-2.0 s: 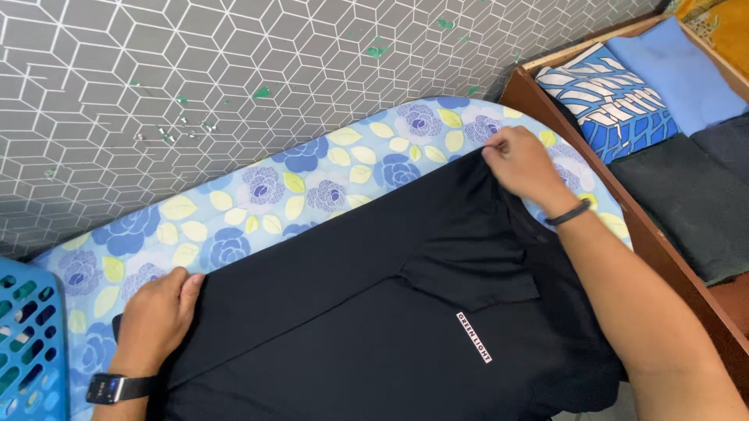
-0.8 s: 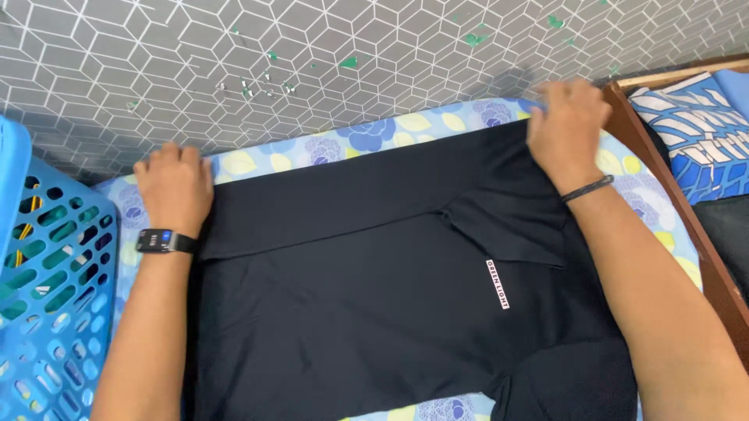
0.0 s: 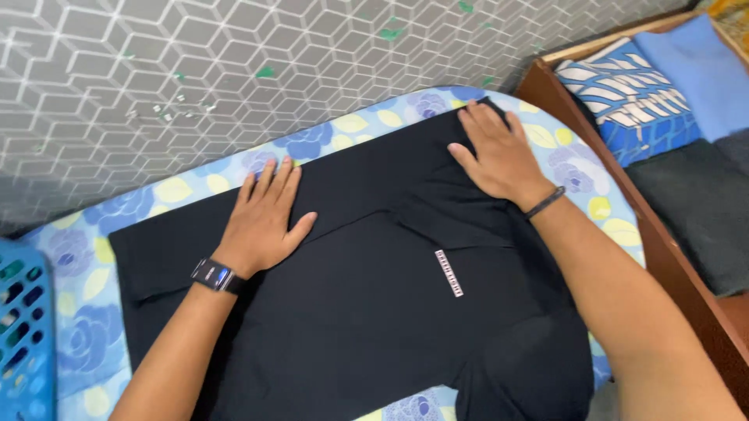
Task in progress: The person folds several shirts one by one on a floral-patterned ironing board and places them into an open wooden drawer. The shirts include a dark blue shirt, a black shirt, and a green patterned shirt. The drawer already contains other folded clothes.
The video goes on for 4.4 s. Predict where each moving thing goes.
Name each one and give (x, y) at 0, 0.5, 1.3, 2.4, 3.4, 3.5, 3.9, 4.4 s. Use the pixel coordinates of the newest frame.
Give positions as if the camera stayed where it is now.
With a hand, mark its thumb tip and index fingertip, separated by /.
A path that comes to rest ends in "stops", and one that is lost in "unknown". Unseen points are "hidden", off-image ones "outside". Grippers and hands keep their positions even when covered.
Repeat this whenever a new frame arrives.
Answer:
left hand: (316, 216)/(300, 170) (378, 214)/(402, 199) (417, 243)/(423, 234) (409, 234)/(410, 233) (393, 206)/(393, 165) (363, 214)/(359, 175) (134, 250)/(124, 241) (80, 235)/(51, 229)
right hand: (451, 146)/(461, 114) (446, 150)/(454, 118) (448, 146)/(455, 114) (485, 263)/(490, 233) (419, 177)/(413, 143) (435, 153)/(433, 125) (477, 112)/(494, 106) (488, 76)/(489, 57)

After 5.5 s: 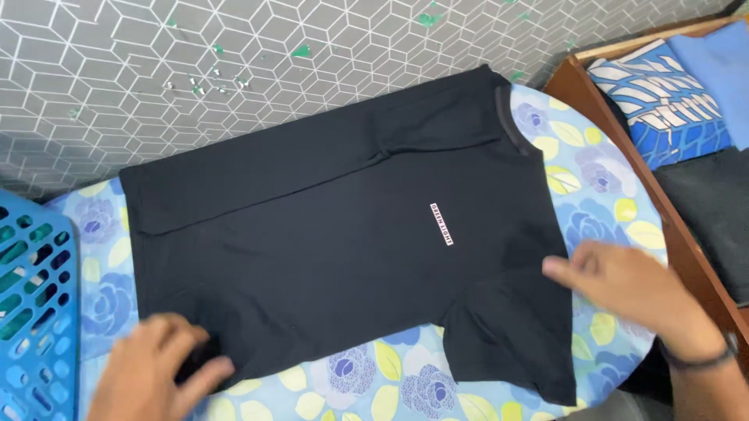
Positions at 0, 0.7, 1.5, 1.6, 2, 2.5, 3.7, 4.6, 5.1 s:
black printed t-shirt: (345, 240) (345, 204) (334, 184) (330, 183) (317, 182) (317, 182) (335, 179) (327, 176) (327, 176)
left hand: (223, 363)/(202, 329) (127, 306)/(143, 311) (148, 220)/(156, 211) (149, 220)/(154, 209) (295, 227)/(298, 193) (326, 234)/(323, 192) (403, 174)/(404, 172) (405, 184)/(416, 151) (400, 189)/(405, 149)
right hand: (546, 264)/(576, 283) (587, 177)/(569, 175) (481, 87)/(477, 90) (479, 85)/(476, 84) (490, 124)/(485, 114) (497, 159)/(513, 125) (484, 126)/(472, 122) (416, 155)/(413, 120) (403, 165)/(396, 126)

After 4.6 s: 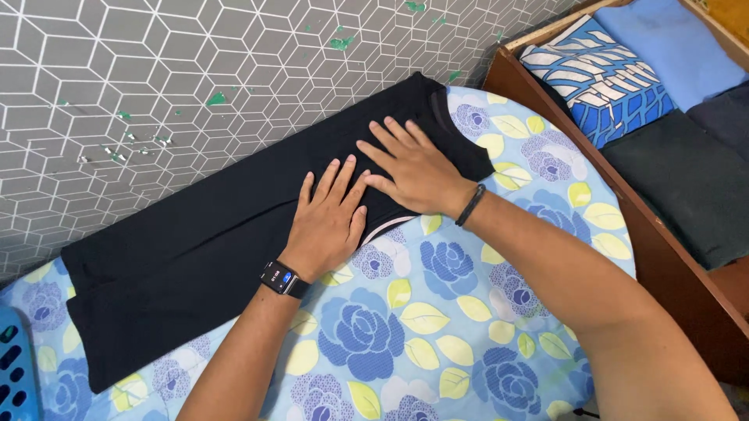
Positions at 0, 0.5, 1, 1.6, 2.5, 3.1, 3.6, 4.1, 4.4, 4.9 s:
black printed t-shirt: (275, 222) (275, 222) (275, 222) (262, 220) (308, 195) (381, 161) (366, 162) (372, 159) (353, 162) (303, 240)
left hand: (362, 209)/(368, 173) (358, 216)/(356, 173) (158, 271)/(144, 238) (121, 272)/(87, 281) (234, 224)/(207, 210) (281, 207)/(272, 215) (274, 161)/(269, 169) (296, 185)/(290, 185) (265, 189)/(274, 192) (205, 259)/(193, 263)
right hand: (368, 177)/(360, 141) (357, 190)/(343, 151) (360, 187)/(345, 150) (293, 206)/(289, 172) (230, 185)/(226, 181) (426, 103)/(433, 99) (428, 105)/(451, 104) (433, 103)/(442, 102) (421, 108)/(427, 92) (347, 186)/(338, 144)

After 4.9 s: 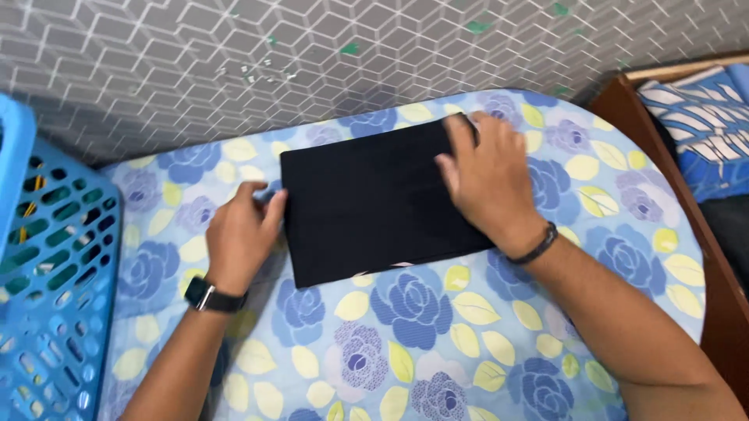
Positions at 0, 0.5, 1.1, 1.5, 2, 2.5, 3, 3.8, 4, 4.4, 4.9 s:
black printed t-shirt: (386, 201) (386, 196) (386, 196) (386, 196) (386, 196) (389, 206) (388, 198) (452, 181) (446, 182) (446, 189) (436, 187)
left hand: (284, 193)/(269, 194) (295, 147)/(284, 127) (386, 226)/(366, 169) (403, 263)/(404, 224) (351, 287)/(325, 229) (304, 197)/(282, 223) (311, 179)/(313, 191) (446, 196)/(435, 157) (457, 208)/(439, 162) (417, 194)/(421, 156) (392, 128)/(376, 106)
right hand: (438, 164)/(445, 121) (354, 241)/(342, 199) (423, 164)/(438, 124) (390, 212)/(386, 167) (428, 207)/(471, 155) (425, 127)/(405, 153) (422, 127)/(401, 152) (453, 143)/(448, 124) (454, 142)/(473, 103) (426, 161)/(425, 141) (413, 167)/(431, 134)

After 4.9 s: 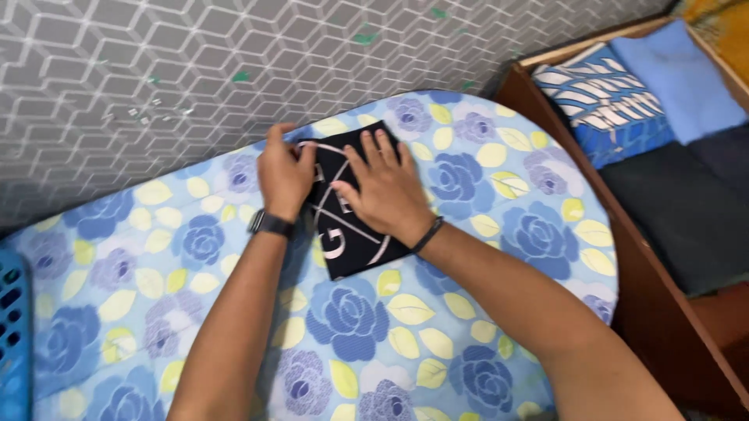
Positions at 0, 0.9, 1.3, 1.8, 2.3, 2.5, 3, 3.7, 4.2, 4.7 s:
black printed t-shirt: (357, 201) (439, 113) (658, 105) (698, 61) (720, 36) (736, 26) (736, 26) hidden hidden hidden
green patterned jersey: outside outside outside outside outside outside outside outside outside (56, 263)
left hand: (313, 146)/(292, 127) (346, 98)/(344, 96) (512, 96)/(509, 101) (504, 187)/(502, 173) (507, 183)/(506, 166) (506, 185)/(505, 169) (347, 186)/(343, 164) outside outside unknown
right hand: (335, 184)/(348, 147) (518, 143)/(457, 153) (613, 130)/(617, 129) (738, 69)/(747, 56) (711, 68)/outside (695, 23)/(709, 13) (624, 47)/(668, 12) (279, 255)/(235, 219) (249, 274)/(219, 250) (250, 269)/(220, 237)

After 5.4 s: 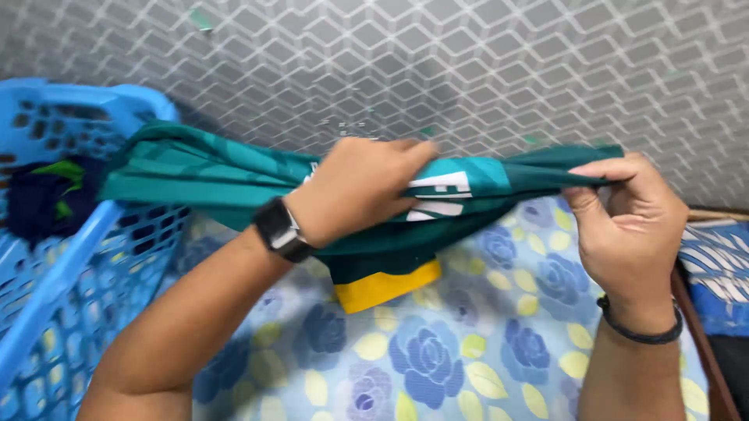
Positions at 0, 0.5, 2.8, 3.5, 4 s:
green patterned jersey: (380, 210) (529, 248) (430, 214) (434, 275) (421, 358)
left hand: (418, 201)/(433, 157) (329, 193)/(342, 163) (156, 109)/(142, 106) (203, 341)/(231, 311) unknown
right hand: (566, 175)/(574, 173) outside unknown

